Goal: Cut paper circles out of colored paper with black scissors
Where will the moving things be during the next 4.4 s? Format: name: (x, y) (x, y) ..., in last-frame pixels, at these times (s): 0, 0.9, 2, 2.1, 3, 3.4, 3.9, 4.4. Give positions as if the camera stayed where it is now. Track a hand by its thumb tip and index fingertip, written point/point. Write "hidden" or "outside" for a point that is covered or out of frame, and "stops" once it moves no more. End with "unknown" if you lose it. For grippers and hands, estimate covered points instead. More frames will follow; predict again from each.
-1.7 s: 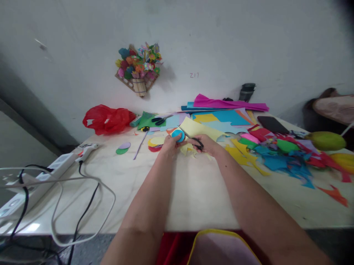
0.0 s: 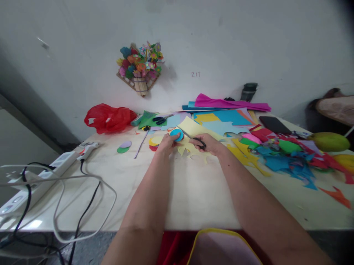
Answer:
black-handled scissors: (196, 140) (195, 140) (195, 140) (195, 140) (196, 140) (201, 135) (201, 131) (197, 132)
blue paper circle: (177, 135) (179, 136) (178, 136) (178, 136) (178, 137) (174, 131) (186, 137) (190, 142)
pale yellow paper sheet: (196, 132) (195, 132) (194, 132) (194, 133) (192, 140) (195, 150) stops
left hand: (181, 133)/(180, 133) (184, 134)/(183, 134) (183, 134)/(181, 134) (183, 134)/(181, 134) (184, 134)/(181, 136) (178, 129)/(178, 128) (193, 138)/(187, 139) (196, 142)/(192, 142)
right hand: (188, 141)/(196, 145) (188, 142)/(194, 145) (187, 141)/(192, 144) (187, 141)/(190, 143) (188, 141)/(194, 144) (192, 134)/(197, 136) (191, 134)/(195, 129) (192, 137)/(194, 129)

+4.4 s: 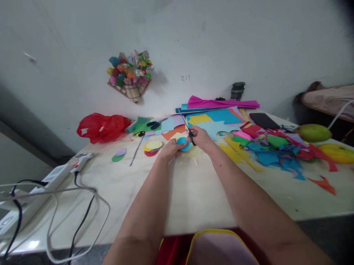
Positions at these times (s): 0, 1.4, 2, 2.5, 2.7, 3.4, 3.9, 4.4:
black-handled scissors: (190, 134) (189, 137) (188, 141) stops
blue paper circle: (184, 144) (175, 136) stops
left hand: (189, 145)/(185, 145) (179, 134)/(178, 135) stops
right hand: (185, 139)/(186, 131) (184, 140)/(189, 143) stops

